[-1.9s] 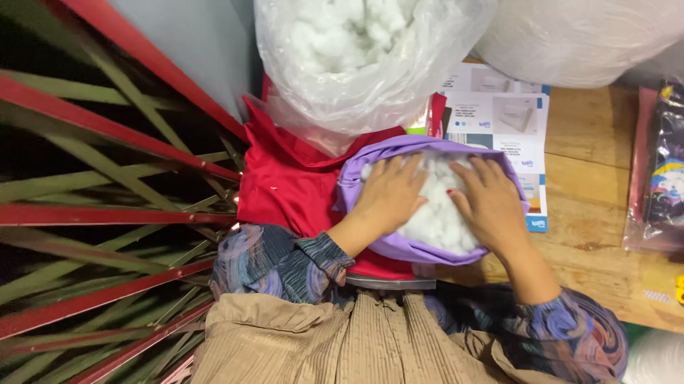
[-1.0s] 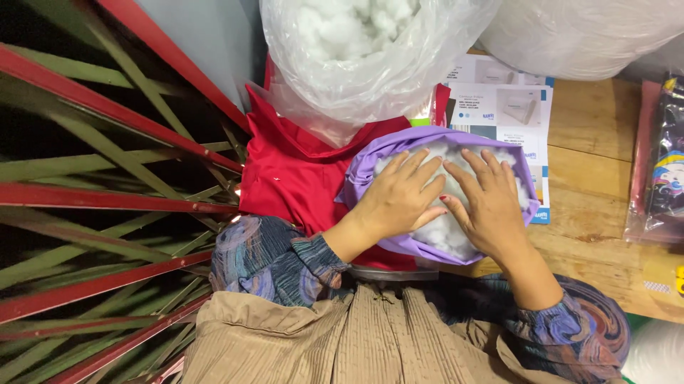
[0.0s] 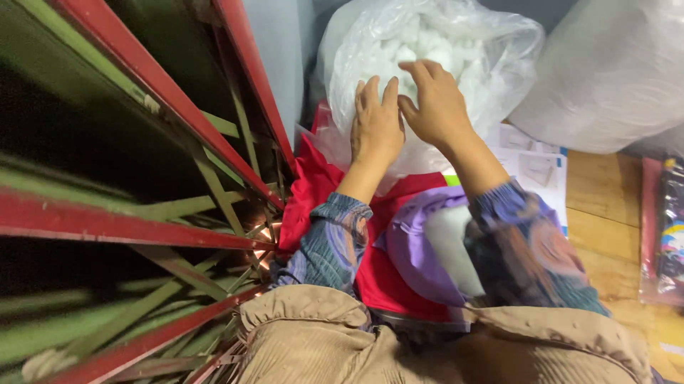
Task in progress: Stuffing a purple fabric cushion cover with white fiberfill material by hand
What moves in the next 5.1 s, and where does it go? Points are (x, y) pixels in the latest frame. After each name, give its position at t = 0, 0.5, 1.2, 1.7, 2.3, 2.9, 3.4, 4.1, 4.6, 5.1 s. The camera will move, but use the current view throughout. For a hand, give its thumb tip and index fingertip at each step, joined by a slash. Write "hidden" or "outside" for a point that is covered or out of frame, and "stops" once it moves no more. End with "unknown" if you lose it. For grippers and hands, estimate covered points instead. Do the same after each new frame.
clump of white fiberfill: hidden hidden hidden (425, 82) (425, 92) (437, 116) (481, 90) (510, 190) (488, 217) (548, 251)
left hand: (394, 113)/(393, 80) (377, 117)/(378, 101) (444, 149)/(447, 125) (422, 126)/(410, 75) (417, 108)/(419, 97) (427, 131)/(430, 114) (447, 114)/(439, 107) (501, 211)/(494, 161) (470, 171)/(513, 185) (489, 193)/(490, 192)
right hand: (404, 102)/(402, 66) (385, 112)/(385, 112) (477, 126)/(474, 117) (440, 110)/(441, 72) (459, 116)/(454, 71) (439, 120)/(445, 99) (475, 90)/(484, 64) (518, 198)/(526, 181) (476, 240)/(489, 219) (536, 270)/(545, 257)

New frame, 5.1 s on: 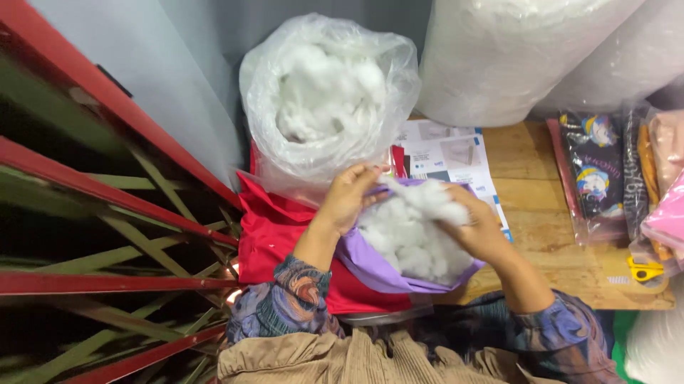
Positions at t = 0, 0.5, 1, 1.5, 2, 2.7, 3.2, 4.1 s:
clump of white fiberfill: (436, 203) (433, 227) (433, 223) (433, 223) (429, 221) (416, 237) (435, 219) (421, 246)
left hand: (378, 171)/(381, 170) (421, 246)/(417, 218) (389, 241)/(399, 227) (390, 245)/(396, 205) (401, 248)/(403, 207) (407, 243)/(406, 235) (409, 249)/(406, 194) (397, 250)/(419, 230)
right hand: (434, 221)/(435, 209) (437, 218)/(431, 210) (456, 210)/(459, 210) (464, 201)/(471, 202) (448, 229)/(448, 198) (442, 245)/(423, 224) (455, 234)/(468, 195) (447, 248)/(432, 234)

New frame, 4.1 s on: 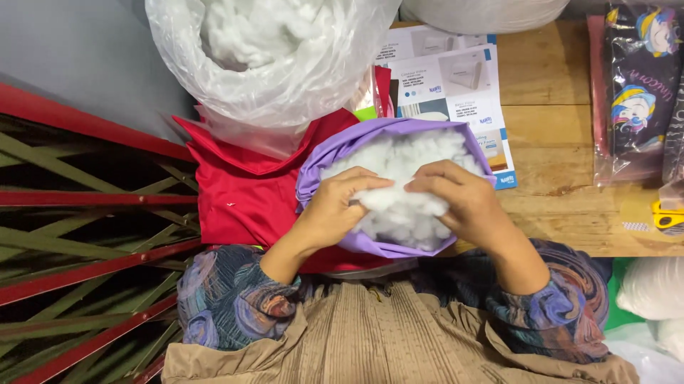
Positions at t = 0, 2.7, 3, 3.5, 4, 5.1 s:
clump of white fiberfill: (395, 203) (405, 129) (390, 149) (398, 155) (417, 149) (383, 175)
left hand: (366, 207)/(392, 186) (369, 143)/(371, 126) (338, 153)/(352, 143) (370, 174)/(382, 158) (347, 166)/(360, 149) (348, 180)/(356, 173)
right hand: (429, 203)/(410, 188) (439, 128)/(435, 112) (436, 155)/(426, 147) (421, 173)/(412, 154) (469, 152)/(470, 143) (402, 187)/(400, 173)

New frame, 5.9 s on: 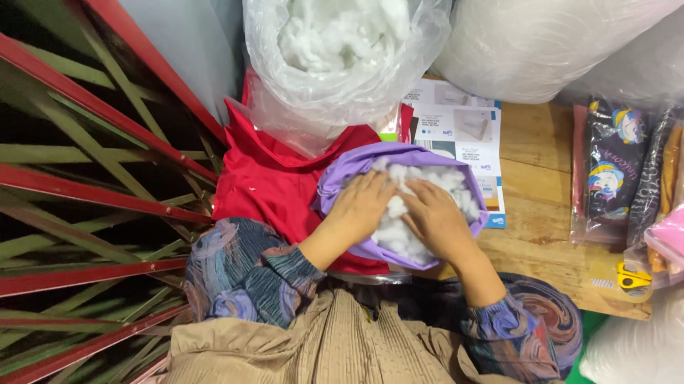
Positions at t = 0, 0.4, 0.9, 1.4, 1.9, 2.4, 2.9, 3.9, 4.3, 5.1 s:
left hand: (383, 202)/(395, 180) (380, 204)/(385, 177) (389, 211)/(399, 182) (395, 214)/(400, 188) (370, 222)/(377, 209) (408, 232)/(399, 200) (386, 196)/(389, 188) (407, 225)/(409, 197) (356, 63)/(345, 35) (355, 49)/(340, 21)
right hand: (402, 217)/(399, 196) (438, 202)/(433, 185) (403, 223)/(401, 202) (435, 206)/(436, 179) (397, 245)/(386, 226) (447, 208)/(443, 181) (416, 222)/(401, 186) (416, 210)/(415, 177) (385, 54)/(385, 5) (358, 42)/(360, 33)

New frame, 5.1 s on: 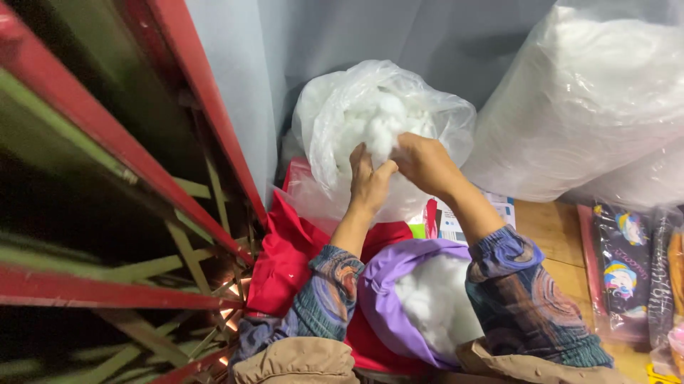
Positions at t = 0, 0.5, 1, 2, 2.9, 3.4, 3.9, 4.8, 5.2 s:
clump of white fiberfill: (382, 137) (394, 161) (373, 185) (464, 271) hidden hidden hidden hidden hidden
clump of white fiberfill: hidden hidden hidden hidden (393, 181) (486, 145) (449, 276) (470, 312) (467, 322)
left hand: (395, 170)/(380, 143) (369, 166)/(362, 160) (364, 158)/(362, 167) (465, 305)/(442, 247) (356, 146)/(366, 147) (386, 142)/(370, 152) (466, 296)/(449, 258) (435, 335)/(442, 316) (444, 349)/(461, 320)
right hand: (397, 163)/(399, 157) (409, 141)/(430, 134) (389, 201)/(378, 183) (458, 299)/(471, 288) (414, 189)/(411, 167) (498, 144)/(510, 128) (461, 305)/(459, 283) (530, 308)/(512, 278) (475, 330)/(479, 302)

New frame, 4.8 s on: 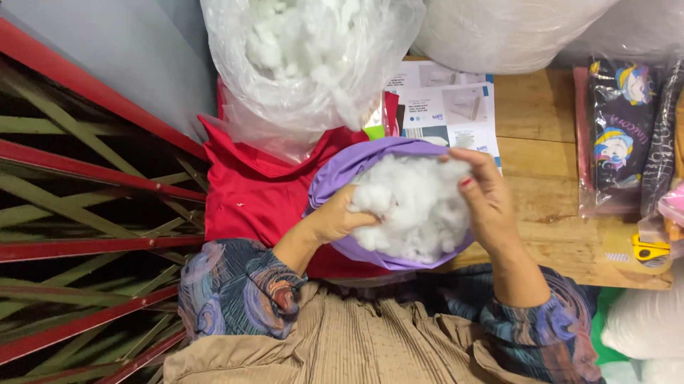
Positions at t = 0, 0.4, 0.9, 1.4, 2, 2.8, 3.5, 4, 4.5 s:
clump of white fiberfill: (408, 194) (403, 204) (426, 185) (391, 193) (400, 190) (395, 192) (423, 188) (407, 191) (394, 188)
left hand: (380, 223)/(388, 203) (381, 234)/(399, 203) (373, 209)/(382, 177) (386, 214)/(383, 177) (378, 211)/(377, 179) (376, 204)/(373, 172) (376, 199)/(368, 165) (395, 222)/(409, 197) (364, 196)/(363, 193)
right hand: (461, 176)/(450, 147) (411, 211)/(413, 181) (474, 170)/(482, 139) (402, 209)/(402, 181) (422, 205)/(434, 161) (418, 218)/(433, 166) (473, 204)/(482, 186) (437, 212)/(426, 163) (432, 193)/(414, 169)

